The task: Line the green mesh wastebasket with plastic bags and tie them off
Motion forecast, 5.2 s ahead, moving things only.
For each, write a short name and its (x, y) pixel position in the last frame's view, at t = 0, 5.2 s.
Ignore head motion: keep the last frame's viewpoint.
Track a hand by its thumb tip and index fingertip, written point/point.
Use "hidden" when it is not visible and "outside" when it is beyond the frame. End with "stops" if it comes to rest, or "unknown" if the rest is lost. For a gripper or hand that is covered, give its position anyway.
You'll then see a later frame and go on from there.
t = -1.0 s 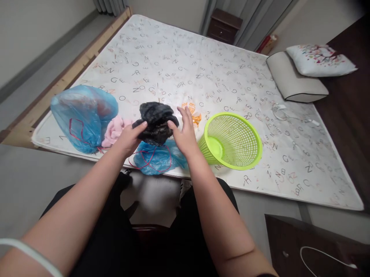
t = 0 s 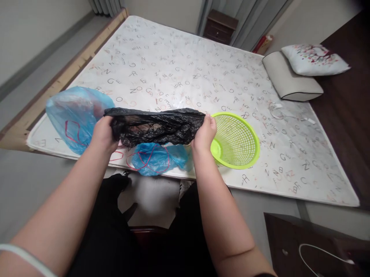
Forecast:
right hand: (210, 114)/(202, 114) (196, 122)/(200, 121)

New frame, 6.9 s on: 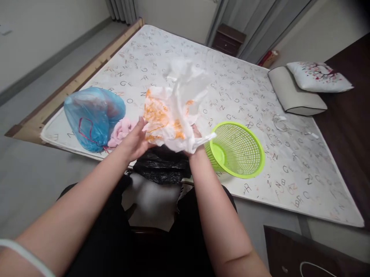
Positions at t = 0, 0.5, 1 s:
white plastic bag with orange print: (172, 112) (164, 137) (166, 126)
left hand: (148, 117)/(155, 120) (160, 139)/(160, 128) (119, 115)/(115, 112)
right hand: (184, 125)/(181, 123) (182, 124)/(189, 112) (209, 121)/(211, 116)

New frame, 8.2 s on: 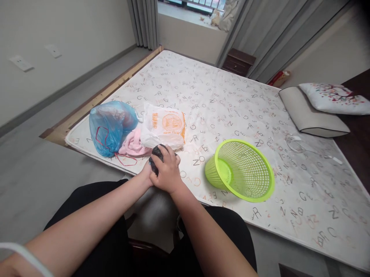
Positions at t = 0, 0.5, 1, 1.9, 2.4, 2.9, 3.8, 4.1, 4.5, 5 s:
black plastic bag: (156, 158) (165, 164) (173, 162) (167, 166) (171, 159) (175, 157) (183, 160) stops
crumpled blue drawstring bag: hidden hidden hidden (167, 161) (170, 165) (172, 168) (189, 149) (197, 152) stops
blue bag with red drawstring: (111, 127) (111, 127) (111, 127) (111, 127) (111, 127) (111, 127) (111, 127) (109, 129) (105, 133) (95, 134)
right hand: (150, 170)/(150, 156) (162, 160)/(163, 161) (166, 154)/(170, 160) (168, 158)/(164, 151) (161, 161)/(167, 160) (165, 149)/(172, 161) (195, 152)/(193, 150) (179, 148)/(179, 144) (132, 151)/(133, 152) (141, 140)/(140, 144)

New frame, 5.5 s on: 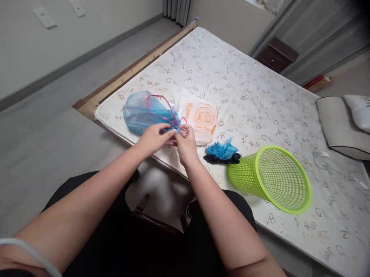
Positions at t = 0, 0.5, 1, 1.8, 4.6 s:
blue bag with red drawstring: (149, 113) (153, 116) (167, 117) (154, 123) (189, 147)
left hand: (175, 130)/(172, 130) (171, 124)/(164, 130) (161, 129)/(157, 131) (153, 115)/(152, 112) (175, 132)/(172, 133)

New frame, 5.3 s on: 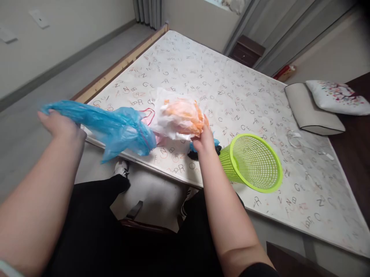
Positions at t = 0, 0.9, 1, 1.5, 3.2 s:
white plastic bag with orange print: (166, 100) (166, 100) (166, 100) (166, 100) (192, 111)
blue bag with red drawstring: hidden hidden (115, 137) (122, 130) (151, 155)
stuffed white and orange plastic bag: (182, 119) (132, 102) (132, 110) (149, 91) hidden
right hand: (198, 120)/(200, 113) (151, 131)/(162, 123) (152, 137)/(157, 130) (195, 153)/(192, 149) (198, 172)/(195, 158)

